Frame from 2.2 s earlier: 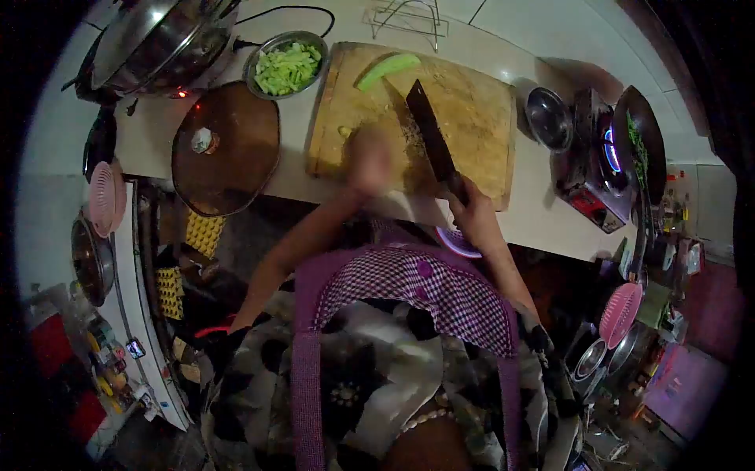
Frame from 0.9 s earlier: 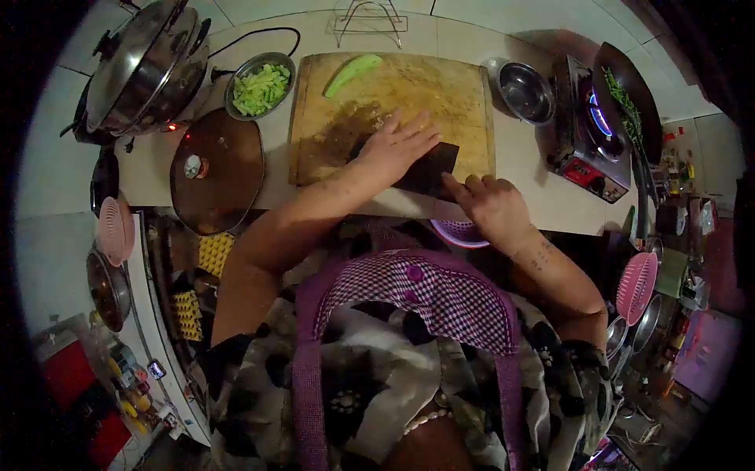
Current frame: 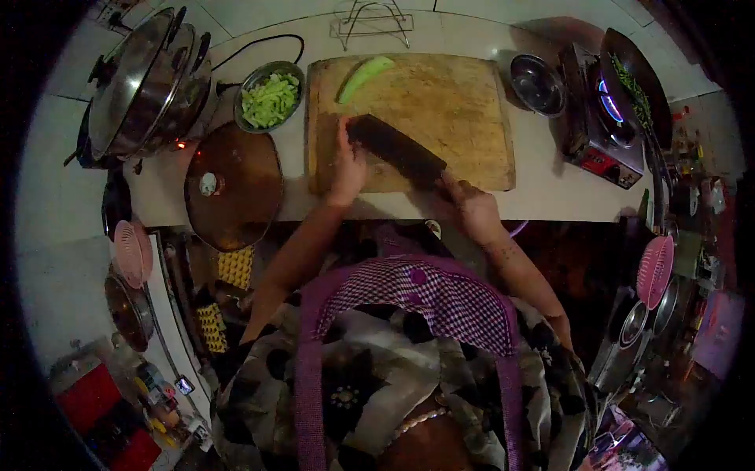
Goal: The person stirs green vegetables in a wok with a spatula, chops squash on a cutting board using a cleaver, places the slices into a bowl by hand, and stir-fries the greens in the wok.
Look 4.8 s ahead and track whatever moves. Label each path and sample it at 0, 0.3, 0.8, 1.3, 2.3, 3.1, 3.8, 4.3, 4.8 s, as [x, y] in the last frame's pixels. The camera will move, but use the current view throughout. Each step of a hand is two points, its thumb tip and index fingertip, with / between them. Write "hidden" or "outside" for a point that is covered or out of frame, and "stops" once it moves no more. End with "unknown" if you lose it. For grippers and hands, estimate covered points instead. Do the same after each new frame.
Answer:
dark cleaver: [403, 153] [480, 169] [417, 156] [398, 100] [477, 125] [449, 115] [311, 115] stops
long-handled spatula: hidden hidden hidden hidden hidden [663, 150] [608, 74] [598, 62] [601, 70]
green beans: [634, 94] [634, 94] [634, 94] [634, 94] [634, 94] [634, 94] [563, 37] [559, 29] [556, 40]
minced garlic: [403, 139] [409, 143] hidden hidden [293, 83] [293, 83] hidden hidden hidden
garlic clove: [339, 148] [339, 148] hidden hidden [376, 154] hidden hidden hidden hidden
left hand: [362, 145]/[347, 115] [396, 130]/[381, 105] [421, 126]/[399, 101] [295, 55]/[299, 44] [373, 159]/[377, 148] [389, 159]/[388, 149] [330, 139]/[335, 145] [332, 141]/[334, 134] [333, 160]/[334, 155]
right hand: [448, 199]/[444, 170] [491, 218]/[485, 223] [428, 200]/[423, 205] [434, 163]/[431, 167] [482, 204]/[489, 183] [450, 179]/[462, 152] [645, 143]/[646, 125] [648, 120]/[644, 103] [629, 107]/[625, 112]

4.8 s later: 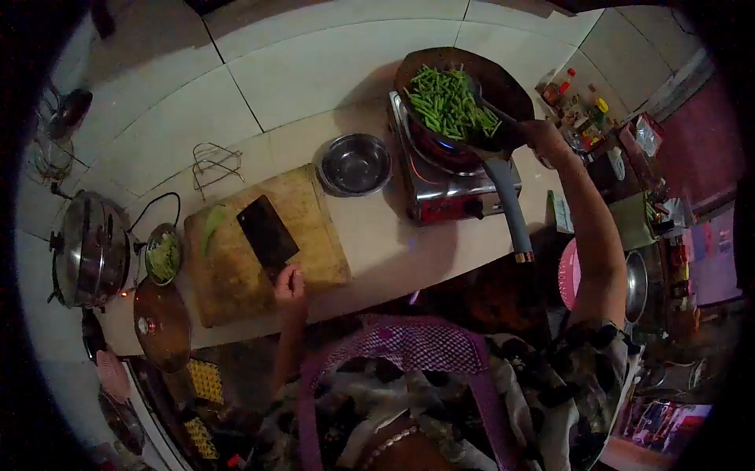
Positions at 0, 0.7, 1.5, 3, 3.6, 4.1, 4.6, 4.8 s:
long-handled spatula: [493, 110] [486, 77] [517, 107] [546, 127] [499, 114] [470, 120] [500, 114] [525, 122]
green beans: [448, 102] [454, 110] [447, 105] [461, 116] [446, 112] [453, 113] [460, 112] [463, 112]
left hand: [295, 272]/[295, 267] [302, 271]/[303, 265] [314, 258]/[314, 252] [321, 266]/[320, 262] [321, 271]/[321, 266] [324, 263]/[324, 257] [327, 268]/[326, 262] [330, 270]/[329, 264]
right hand: [525, 130]/[524, 135] [527, 103]/[528, 101] [557, 137]/[555, 129] [599, 134]/[583, 125] [525, 133]/[526, 132] [522, 138]/[523, 134] [543, 133]/[531, 122] [578, 141]/[566, 133]

